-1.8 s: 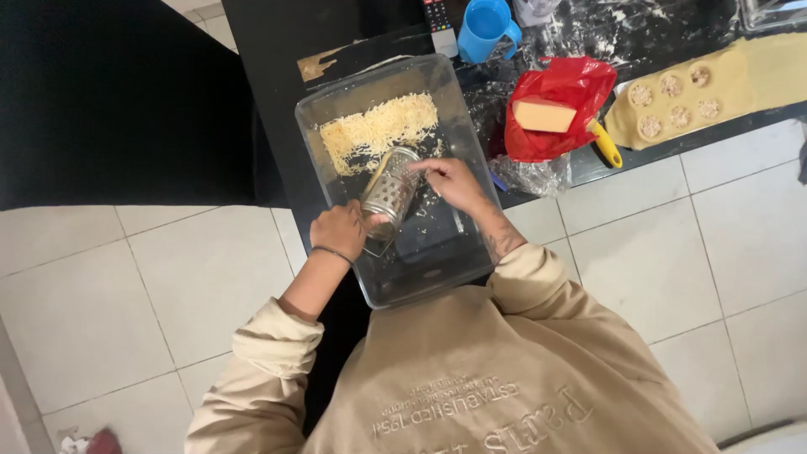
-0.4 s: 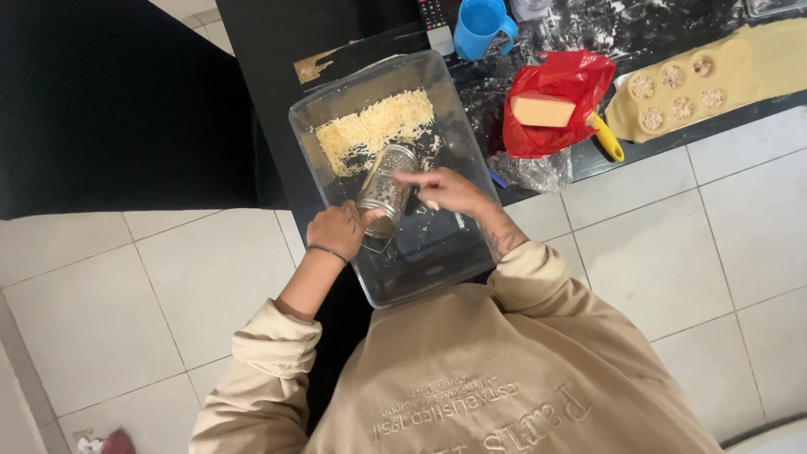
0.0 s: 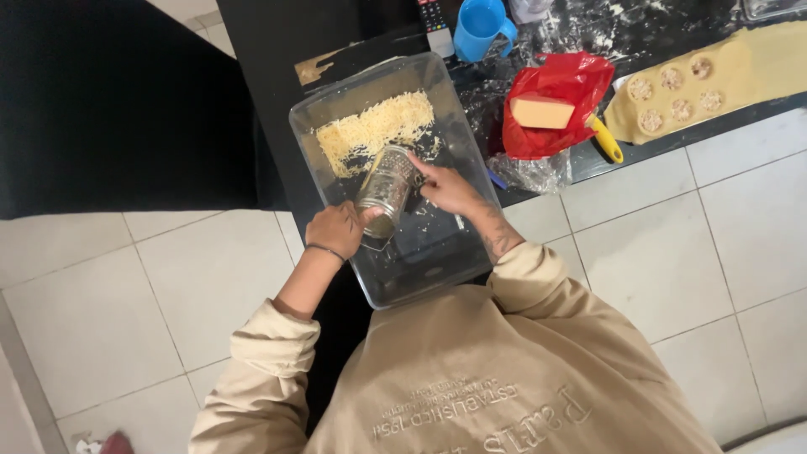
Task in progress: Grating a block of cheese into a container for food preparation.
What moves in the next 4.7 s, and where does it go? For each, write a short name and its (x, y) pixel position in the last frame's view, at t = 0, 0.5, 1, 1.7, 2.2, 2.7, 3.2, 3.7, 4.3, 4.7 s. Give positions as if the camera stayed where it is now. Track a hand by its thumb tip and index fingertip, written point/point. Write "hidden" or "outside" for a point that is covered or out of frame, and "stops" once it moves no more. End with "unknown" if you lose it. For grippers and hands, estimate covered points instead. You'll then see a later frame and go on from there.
small piece of cheese: (431, 208) (431, 212) (432, 206) (427, 210) (426, 209) (426, 207) (413, 188) (399, 168) (389, 177) (398, 171)
left hand: (380, 208)/(352, 219) (378, 207)/(351, 220) (376, 206)/(353, 219) (384, 215)/(353, 217) (387, 220)/(353, 216) stops
right hand: (426, 191)/(409, 149) (419, 205)/(397, 167) (419, 196)/(403, 161) (419, 200)/(397, 163) (423, 192)/(397, 162) (418, 199)/(387, 176) (429, 172)/(417, 148) (396, 171)/(396, 161) (393, 179)/(389, 166) (399, 172)/(397, 162)

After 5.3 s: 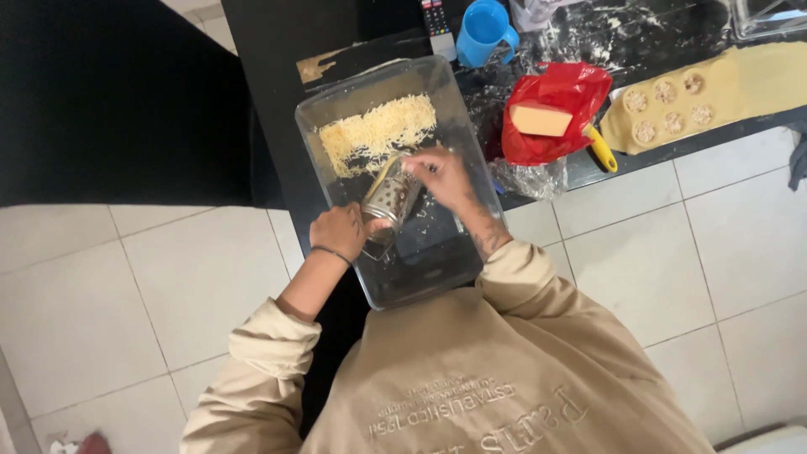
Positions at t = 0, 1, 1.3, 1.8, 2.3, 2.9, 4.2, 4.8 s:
right hand: (408, 168)/(404, 160) (402, 163)/(401, 155) (415, 156)/(413, 149) (413, 174)/(408, 162) (402, 187)/(399, 171) (398, 171)/(402, 164) (390, 173)/(394, 166) (396, 161)/(399, 159)

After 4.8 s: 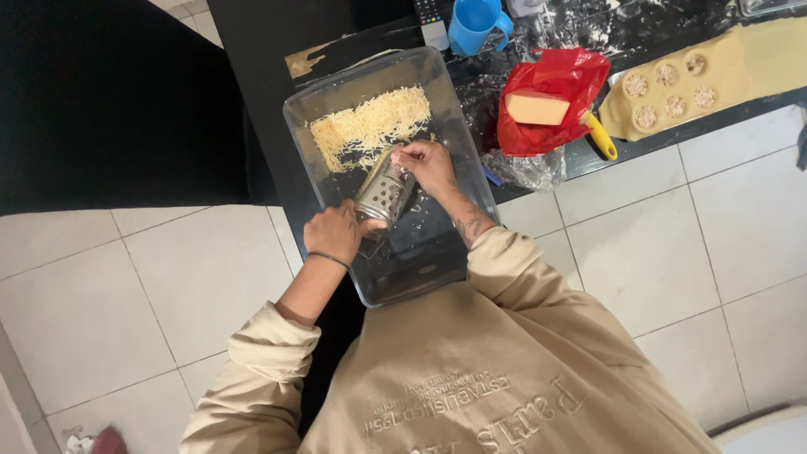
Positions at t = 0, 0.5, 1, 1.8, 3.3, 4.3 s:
small piece of cheese: (395, 158) (409, 144) (395, 168) (408, 152) (397, 155) (411, 171)
left hand: (385, 222)/(348, 214) (381, 218)/(347, 215) (375, 204)/(348, 220) (373, 209)/(346, 222) (375, 209)/(348, 223) (378, 213)/(348, 221)
right hand: (394, 156)/(397, 154) (408, 143)/(409, 138) (395, 168)/(391, 161) (408, 150)/(406, 146) (398, 155)/(396, 155) (407, 164)/(407, 161)

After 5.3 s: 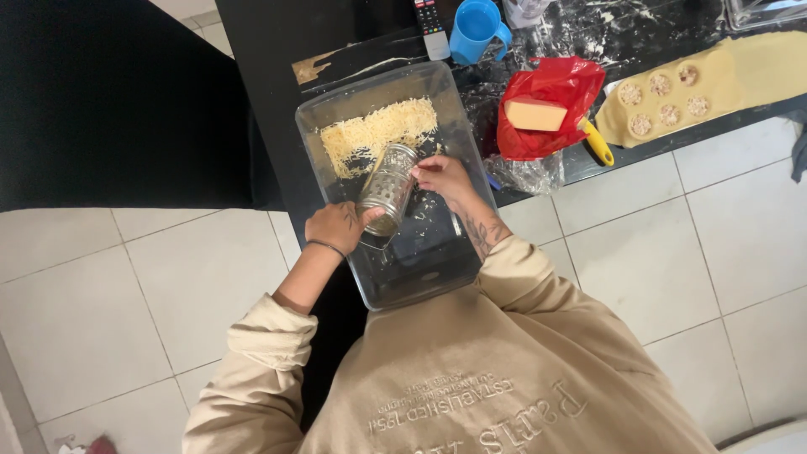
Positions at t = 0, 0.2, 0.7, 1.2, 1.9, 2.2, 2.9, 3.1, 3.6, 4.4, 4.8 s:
right hand: (416, 170)/(416, 167) (417, 170)/(417, 160) (410, 164)/(413, 157) (406, 176)/(402, 169) (410, 159)/(404, 153) (416, 152)/(415, 147) (405, 165)/(402, 165) (410, 164)/(404, 162) (416, 155)/(409, 153) (422, 165)/(412, 161) (405, 167)/(406, 159)

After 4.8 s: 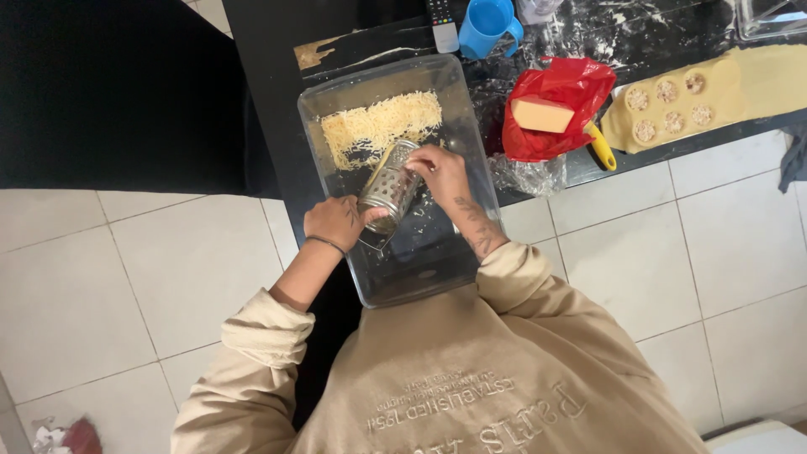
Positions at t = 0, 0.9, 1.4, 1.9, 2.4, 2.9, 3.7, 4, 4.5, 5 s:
right hand: (410, 163)/(411, 155) (400, 163)/(409, 143) (405, 155)/(407, 142) (418, 146)/(419, 140) (413, 158)/(416, 151) (411, 154)/(413, 144) (410, 152)/(410, 148) (399, 158)/(403, 152) (400, 166)/(411, 148) (405, 152)/(414, 142)

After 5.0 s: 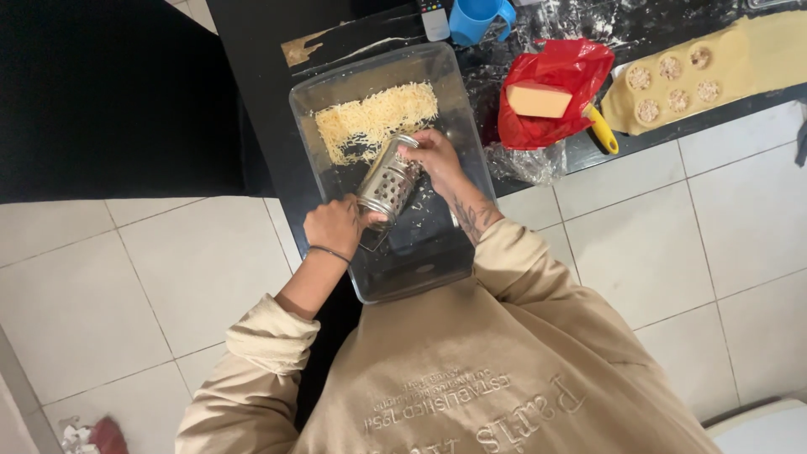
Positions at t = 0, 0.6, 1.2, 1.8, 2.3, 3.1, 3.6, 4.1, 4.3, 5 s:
left hand: (386, 216)/(349, 210) (386, 214)/(350, 211) (385, 213)/(351, 211) (389, 213)/(359, 210) (383, 214)/(353, 210) (347, 199)/(345, 185) (349, 196)/(353, 189) (355, 199)/(355, 196) (357, 200)/(357, 201) (364, 203)/(359, 205)
right hand: (402, 149)/(410, 138) (415, 140)/(412, 136) (415, 139)/(411, 140) (410, 153)/(413, 134) (407, 183)/(405, 150) (391, 173)/(393, 135) (396, 166)/(384, 147) (398, 172)/(402, 130) (398, 169)/(398, 133) (411, 173)/(402, 150)

